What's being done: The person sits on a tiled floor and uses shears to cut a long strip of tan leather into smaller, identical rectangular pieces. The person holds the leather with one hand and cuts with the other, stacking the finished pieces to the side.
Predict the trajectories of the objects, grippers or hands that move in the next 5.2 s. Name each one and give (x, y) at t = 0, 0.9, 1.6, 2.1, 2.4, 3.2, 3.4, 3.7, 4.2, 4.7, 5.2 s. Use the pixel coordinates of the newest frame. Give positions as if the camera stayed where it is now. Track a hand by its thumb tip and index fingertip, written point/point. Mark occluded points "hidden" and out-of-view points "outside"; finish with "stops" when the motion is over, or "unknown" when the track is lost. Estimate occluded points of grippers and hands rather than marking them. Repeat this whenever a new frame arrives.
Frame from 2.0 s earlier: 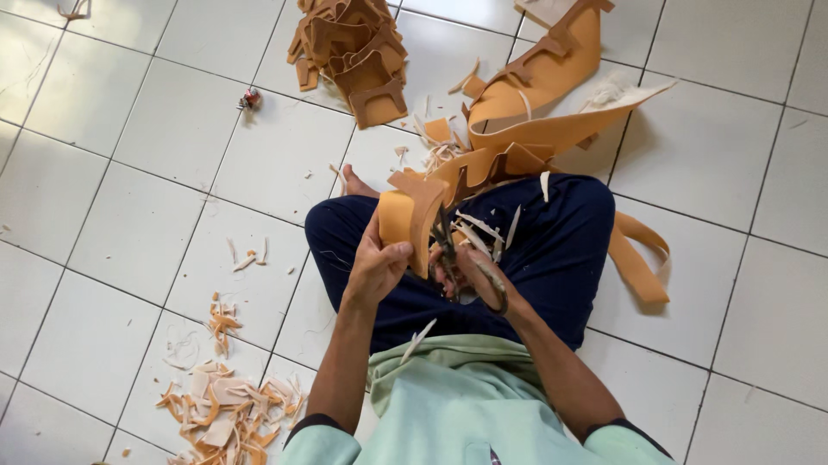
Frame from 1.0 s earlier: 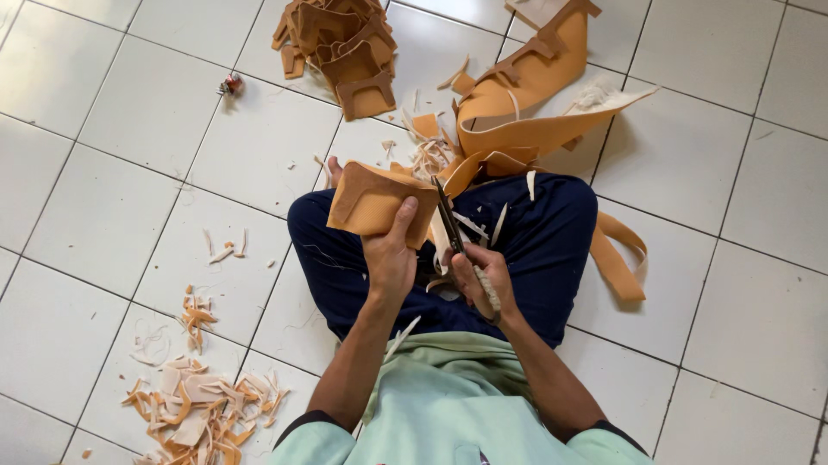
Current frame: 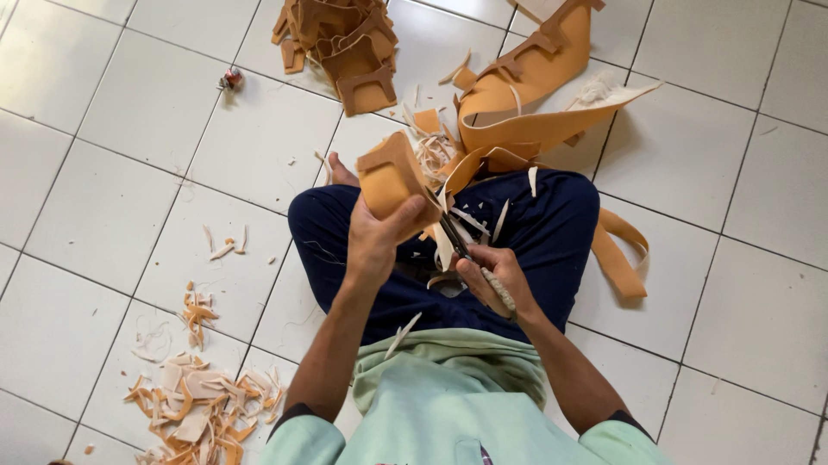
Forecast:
metal shears: (462, 248) (464, 249) (464, 245) (470, 245) (483, 234) (493, 247) (489, 258) (472, 262) (456, 263) (463, 264) (470, 268)
tan leather piece with brown patch: (396, 185) (409, 217) (434, 245) (413, 248) (370, 98) (350, 55) stops
short tan leather strip with brown patches: (476, 161) (476, 161) (476, 161) (476, 161) (476, 161) (476, 161) (461, 169) (448, 189) (429, 208) (435, 217) (458, 188)
left hand: (416, 199)/(403, 174) (428, 221)/(428, 212) (431, 217)/(431, 196) (420, 218)/(421, 196) (350, 92)/(332, 70) (443, 211)/(425, 196) (447, 196)/(437, 197) (422, 202)/(438, 179) (424, 227)/(428, 186) (438, 237)/(448, 190) (452, 251)/(457, 200)
right hand: (459, 262)/(452, 269) (462, 262)/(447, 263) (463, 255)/(447, 254) (477, 258)/(467, 274) (488, 246)/(473, 265) (499, 249)/(479, 265) (493, 262)/(475, 280) (472, 271)/(457, 274) (452, 275)/(445, 272) (458, 276)/(460, 286) (469, 279)/(463, 287)

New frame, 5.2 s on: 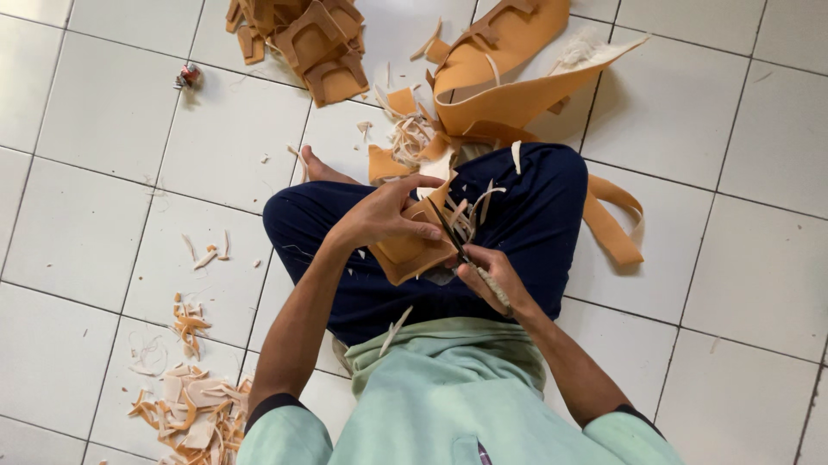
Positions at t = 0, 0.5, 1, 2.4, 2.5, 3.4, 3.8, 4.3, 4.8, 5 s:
metal shears: (461, 253) (491, 205) (444, 217) (471, 237) (471, 236) (469, 237) (476, 242) (483, 235) (476, 242) (457, 243)
tan leather piece with brown patch: (411, 243) (443, 226) (367, 176) (417, 201) (417, 203) (426, 223) (416, 238) (330, 56) (326, 47) (326, 47)
short tan leather strip with brown patches: (439, 174) (440, 159) (440, 159) (440, 159) (440, 159) (440, 159) (440, 159) (440, 159) (413, 154) (411, 162)
left hand: (440, 239)/(440, 185) (448, 234)/(431, 199) (398, 176)/(392, 160) (433, 204)/(431, 192) (434, 208)/(434, 194) (432, 203)/(430, 183) (428, 214)/(428, 189) (326, 70)/(310, 58) (425, 166)/(420, 143) (411, 192)/(409, 149)
right hand: (460, 266)/(455, 272) (454, 224)/(462, 203) (445, 232)/(436, 234) (467, 250)/(452, 252) (468, 250)/(450, 252) (473, 256)/(453, 255) (482, 261)/(466, 260) (492, 246)/(477, 264) (480, 250)/(464, 268) (461, 256)/(442, 258)

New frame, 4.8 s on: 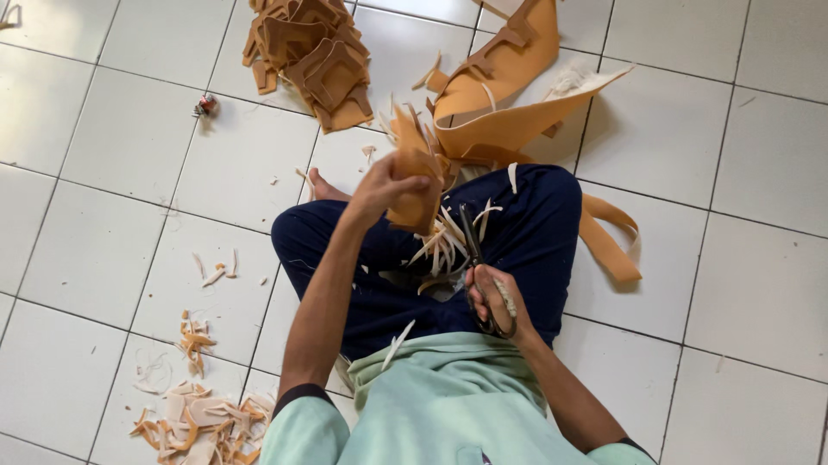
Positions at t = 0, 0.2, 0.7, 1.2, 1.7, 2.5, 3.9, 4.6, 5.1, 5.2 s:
metal shears: (476, 258) (457, 259) (453, 267) (454, 269) (477, 243) (443, 240) (459, 254) (455, 236) (470, 234) (479, 237)
tan leather piece with brown patch: hidden hidden hidden hidden (423, 262) (364, 205) (403, 222) (419, 240) (392, 203) (350, 104)
short tan leather strip with brown patches: (414, 174) (412, 180) (411, 215) (422, 221) (434, 269) stops
left hand: (426, 186)/(421, 165) (412, 210)/(410, 170) (414, 243)/(422, 194) (427, 255)/(441, 207) (441, 251)/(431, 198) (394, 202)/(380, 185) (417, 219)/(413, 205) (416, 208)/(417, 193) (382, 175)/(378, 156) (329, 106)/(313, 90)
right hand: (479, 266)/(465, 285) (460, 271)/(443, 274) (447, 280)/(452, 287) (449, 280)/(453, 289) (450, 262)/(458, 254) (447, 256)/(434, 264) (457, 262)/(450, 276) (458, 248)/(447, 259) (473, 248)/(468, 265) (482, 247)/(473, 267)

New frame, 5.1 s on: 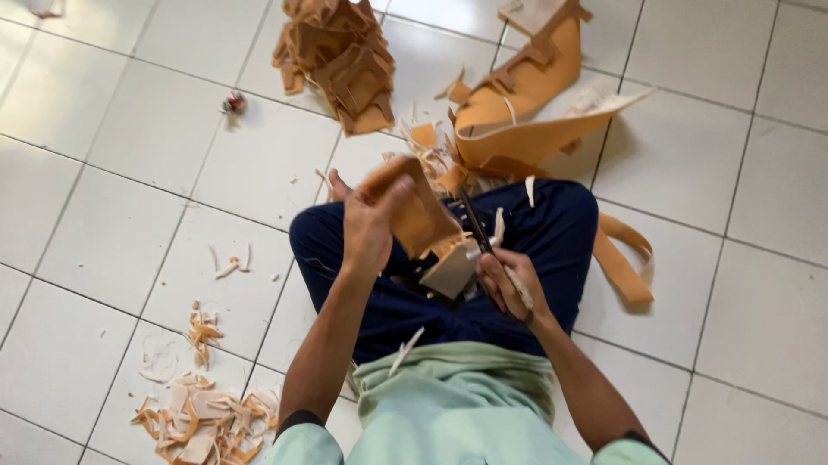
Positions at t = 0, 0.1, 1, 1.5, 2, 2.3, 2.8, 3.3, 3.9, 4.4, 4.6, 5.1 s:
metal shears: (484, 244) (492, 248) (513, 233) (490, 230) (462, 247) (465, 249) (472, 263) stops
tan leather piece with brown patch: (411, 207) (376, 108) (366, 76) stops
short tan leather strip with brown patches: (452, 271) (452, 271) (453, 242) (422, 232) (384, 213) (385, 212) (397, 202) (406, 213) (427, 240) (421, 256) (417, 264) (411, 252)
left hand: (402, 179)/(398, 161) (354, 109)/(339, 94) (430, 234)/(432, 241) (454, 244)/(442, 221) (405, 211)/(391, 193) (407, 213)/(388, 190) (421, 221)/(419, 212) (420, 216)/(415, 204) (419, 214)/(422, 201) (428, 233)/(429, 214) (430, 246)/(428, 229) (421, 239)/(418, 223)
right hand: (486, 258)/(480, 275) (495, 258)/(484, 277) (524, 231)/(496, 237) (454, 241)/(473, 231) (463, 265)/(449, 263) (469, 265)/(457, 277) (478, 283)/(459, 276) (469, 282)/(459, 285) (471, 281)/(463, 287) (481, 284)/(465, 287) (486, 287)/(468, 289) (461, 291)/(478, 268)

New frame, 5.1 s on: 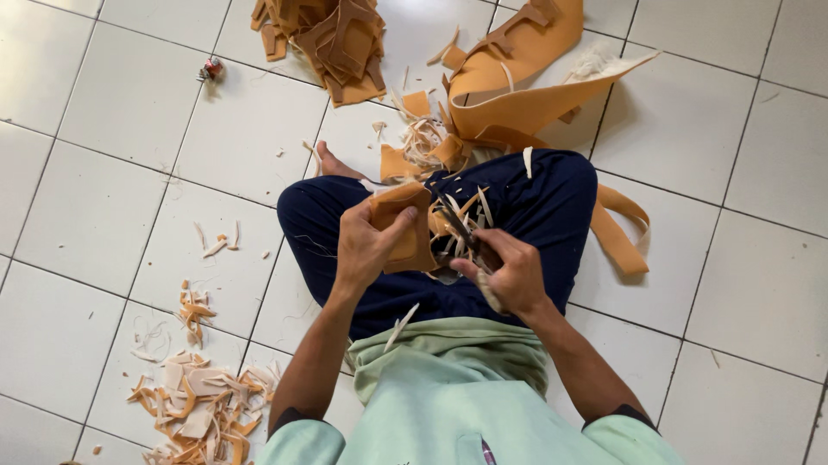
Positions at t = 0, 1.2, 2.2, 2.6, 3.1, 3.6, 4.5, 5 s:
metal shears: (471, 242) (454, 265) (466, 246) (467, 250) (459, 260) (473, 248) (495, 225) (516, 194)
short tan leather strip with brown patches: (404, 227) (398, 270) (401, 232) (414, 229) (423, 217) (417, 218) (399, 182) (416, 141)
left hand: (414, 213)/(411, 196) (413, 273)/(435, 224) (413, 226)/(404, 207) (411, 216)/(397, 206) (401, 211)/(390, 200) (400, 214)/(392, 201) (420, 226)/(416, 216) (437, 193)/(438, 181)
right hand: (456, 266)/(473, 242) (471, 287)/(453, 285) (453, 270)/(479, 241) (461, 273)/(465, 252) (492, 255)/(441, 279) (457, 264)/(467, 249) (483, 237)/(481, 243) (484, 208)/(485, 206)

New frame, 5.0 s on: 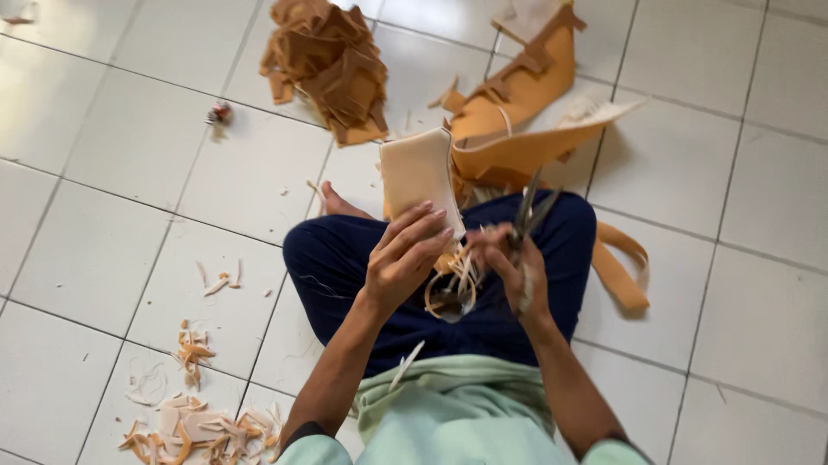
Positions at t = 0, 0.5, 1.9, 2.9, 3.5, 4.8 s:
metal shears: (519, 235) (482, 224) (483, 239) (489, 241) (506, 242) (510, 220)
short tan leather strip with brown patches: (420, 183) (431, 247) (402, 238) (394, 224) (338, 55) (338, 55)
left hand: (443, 236)/(444, 226) (424, 227)/(411, 212) (420, 240)/(416, 234) (406, 220)/(397, 205) (345, 157)/(331, 120) (343, 106)/(334, 73)
right hand: (488, 249)/(489, 246) (453, 220)/(467, 212) (463, 268)/(489, 237) (475, 260)/(480, 254) (498, 255)/(492, 266) (500, 223)/(495, 236)

